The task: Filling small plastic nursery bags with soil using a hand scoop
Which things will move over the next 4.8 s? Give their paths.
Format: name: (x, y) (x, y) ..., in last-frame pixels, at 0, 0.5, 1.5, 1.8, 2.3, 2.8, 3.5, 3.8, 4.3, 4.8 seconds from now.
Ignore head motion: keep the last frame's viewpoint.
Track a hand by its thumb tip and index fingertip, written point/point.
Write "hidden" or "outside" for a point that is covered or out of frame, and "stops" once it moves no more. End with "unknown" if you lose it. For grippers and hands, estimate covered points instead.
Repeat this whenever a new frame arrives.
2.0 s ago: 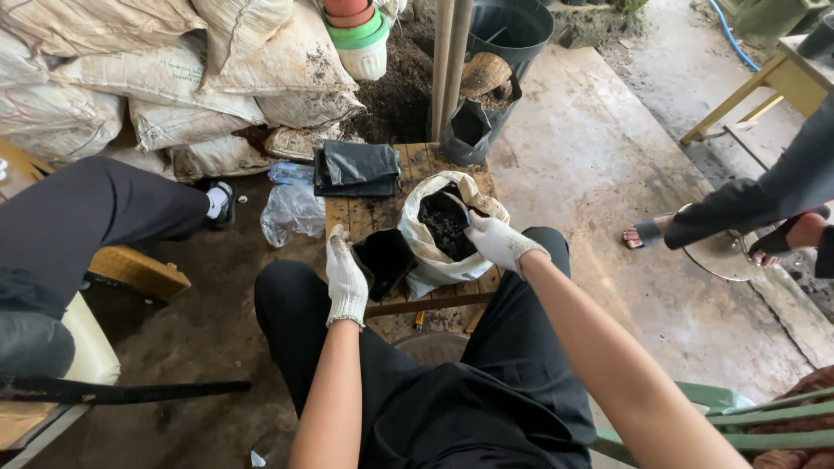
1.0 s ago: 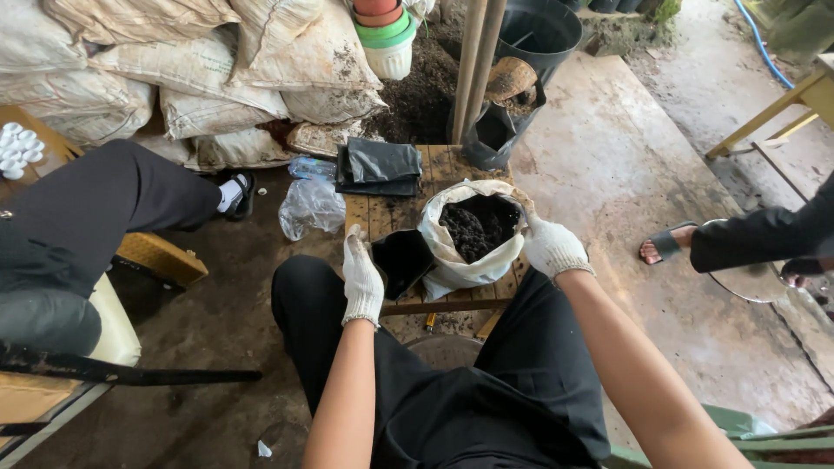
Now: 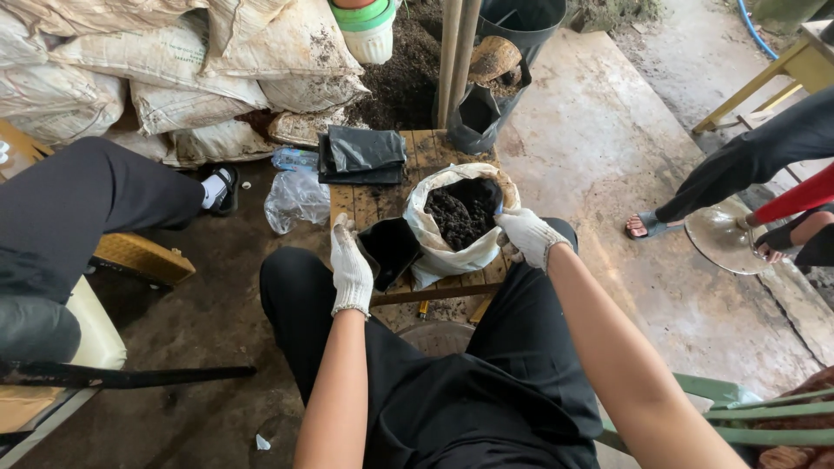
blue plastic hand scoop: (498, 208) (479, 212) (500, 214) (502, 216) (505, 226) (491, 208) (488, 215) (474, 215) (494, 196) (484, 231)
left hand: (333, 217)/(336, 215) (340, 224)/(338, 214) (336, 224)/(342, 214) (338, 225)/(338, 213) (335, 226)/(335, 216) (333, 227)/(331, 217) (340, 222)/(343, 213) (340, 228)/(339, 216) (341, 226)/(340, 216) (325, 237)/(324, 224)
right hand: (495, 217)/(497, 219) (477, 217)/(474, 220) (499, 219)/(497, 226) (502, 227)/(500, 234) (507, 230)/(513, 235) (483, 227)/(490, 236) (483, 234)/(491, 243) (477, 228)/(483, 232) (510, 220)/(503, 198) (513, 233)/(494, 221)

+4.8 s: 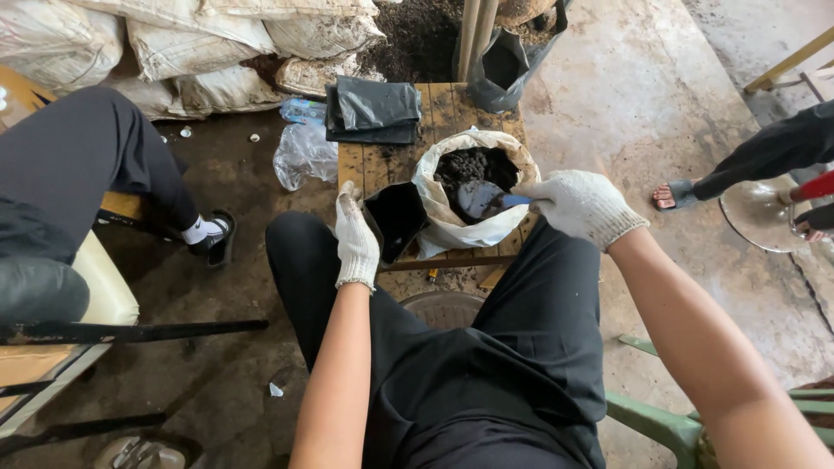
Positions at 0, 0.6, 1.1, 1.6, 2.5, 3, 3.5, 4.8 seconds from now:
blue plastic hand scoop: (503, 201) (485, 168) (489, 185) (492, 187) (490, 156) (491, 164) (486, 133) (484, 150)
right hand: (534, 205)/(514, 190) (505, 184)/(492, 173) (509, 202)/(502, 188) (504, 216)/(504, 196) (503, 172)/(498, 168) (502, 177)/(500, 173) (495, 150)/(488, 134) (492, 159)/(488, 154)

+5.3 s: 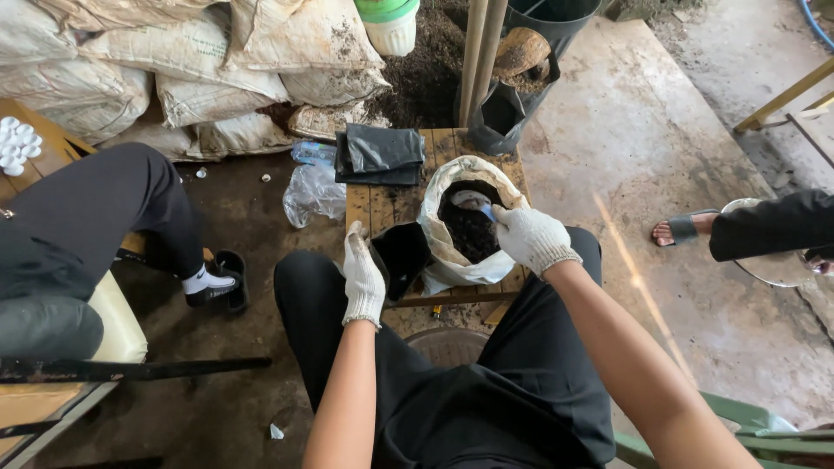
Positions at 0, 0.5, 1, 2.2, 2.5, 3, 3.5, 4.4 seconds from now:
blue plastic hand scoop: (485, 208) (517, 216) (534, 217) (529, 232) (495, 245) (521, 237) (527, 241) (493, 187)
left hand: (346, 237)/(344, 225) (341, 239)/(343, 226) (355, 236)/(354, 222) (341, 240)/(344, 227) (357, 234)/(351, 221) (360, 236)/(354, 224) (363, 235)/(356, 224) (342, 245)/(347, 230)
right hand: (495, 220)/(489, 212) (528, 229)/(523, 223) (545, 237)/(542, 228) (544, 253)/(538, 238) (507, 261)/(501, 244) (529, 256)/(523, 238) (534, 256)/(532, 241) (498, 207)/(496, 197)

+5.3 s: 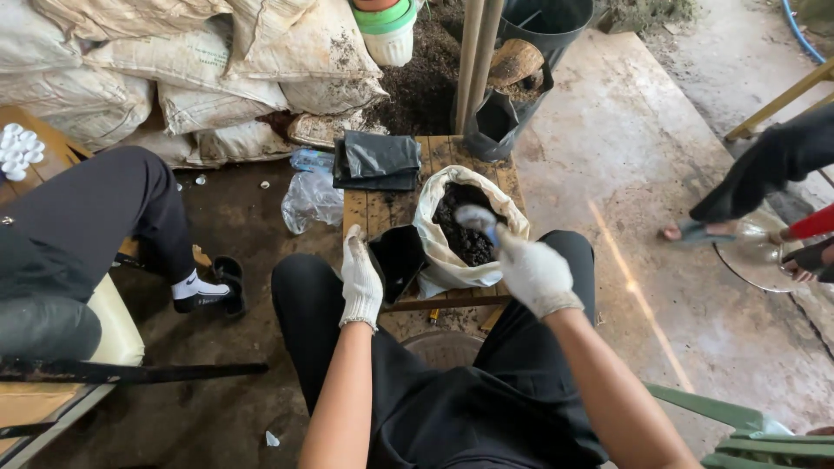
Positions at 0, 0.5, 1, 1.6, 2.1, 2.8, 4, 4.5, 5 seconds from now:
blue plastic hand scoop: (487, 227) (480, 240) (479, 242) (472, 227) (483, 206) (519, 209) (515, 210) (423, 236) (412, 253)
left hand: (349, 239)/(345, 225) (348, 237)/(351, 223) (339, 243)/(344, 224) (367, 236)/(360, 222) (381, 234)/(372, 220) (375, 222)/(364, 214) (329, 251)/(338, 225) (325, 252)/(335, 228) (323, 247)/(347, 223)
right hand: (499, 247)/(497, 230) (499, 266)/(492, 238) (497, 270)/(489, 240) (498, 259)/(489, 221) (515, 200)/(505, 192) (553, 189)/(530, 203) (554, 195)/(531, 204) (436, 231)/(417, 232) (411, 252)/(401, 250)

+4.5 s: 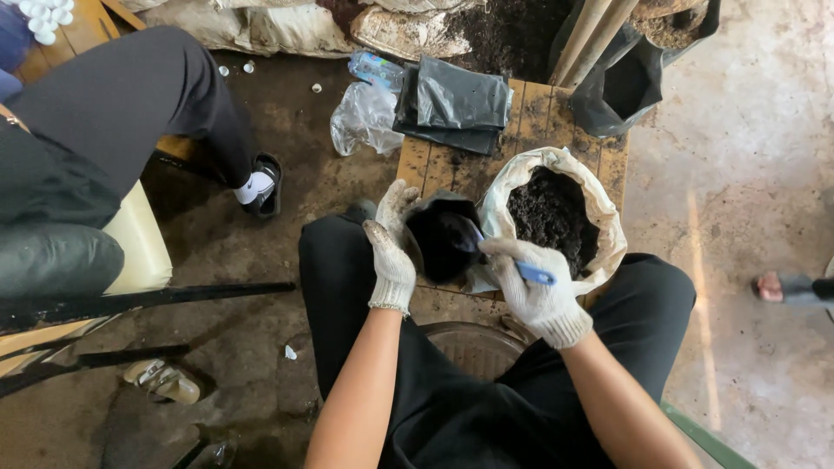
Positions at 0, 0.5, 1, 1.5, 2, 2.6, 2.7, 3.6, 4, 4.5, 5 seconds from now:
blue plastic hand scoop: (493, 251) (471, 262) (472, 254) (481, 257) (485, 267) (525, 261) (585, 252) (612, 227) (590, 236) (589, 247) (594, 255)
small open black nursery bag: (442, 238) (440, 240) (437, 247) (442, 250) (447, 254) (446, 258) (447, 253) stops
left hand: (369, 219)/(385, 187) (367, 219)/(400, 189) (378, 218)/(402, 188) (386, 218)/(402, 190) (413, 213)/(401, 185) (378, 221)/(406, 192) (379, 228)/(408, 190) (383, 221)/(392, 195) (386, 217)/(394, 191) (395, 240)/(389, 196) (380, 216)/(408, 188)
right hand: (510, 250)/(486, 244) (470, 261)/(459, 253) (472, 245)/(460, 242) (473, 247)/(463, 247) (481, 261)/(470, 252) (540, 271)/(528, 259) (616, 264)/(600, 254) (652, 245)/(620, 239) (627, 244)/(593, 249) (642, 249)/(599, 249) (659, 256)/(621, 264)

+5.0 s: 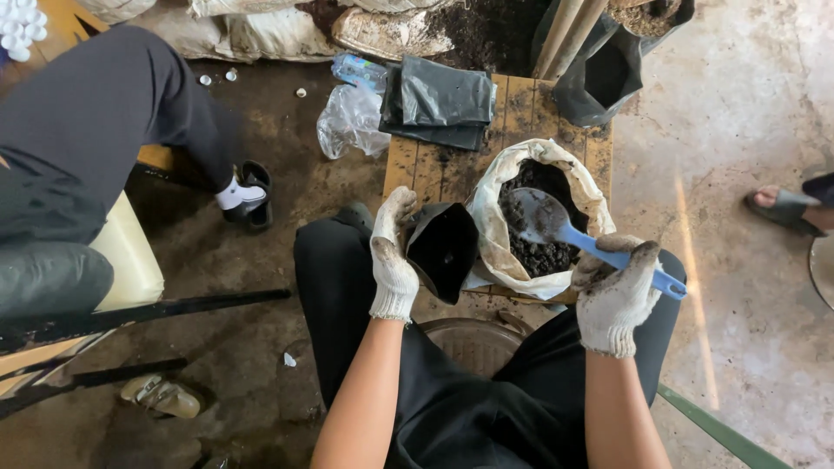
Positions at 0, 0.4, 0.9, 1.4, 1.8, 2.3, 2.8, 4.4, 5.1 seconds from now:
blue plastic hand scoop: (581, 241) (498, 270) (464, 263) (458, 270) (457, 272) (467, 273) (478, 278) (622, 279) (592, 263)
left hand: (369, 215)/(394, 186) (372, 221)/(397, 181) (382, 242)/(399, 188) (402, 233)/(399, 190) (441, 226)/(403, 193) (415, 226)/(410, 193) (380, 235)/(398, 190) (401, 220)/(402, 192) (362, 228)/(372, 209)
right hand: (645, 238)/(608, 248) (528, 269)/(504, 274) (461, 285)/(452, 267) (459, 288)/(446, 275) (459, 291)/(446, 280) (462, 286)/(452, 270) (475, 279)/(462, 270) (659, 287)/(611, 280) (626, 263)/(587, 265)

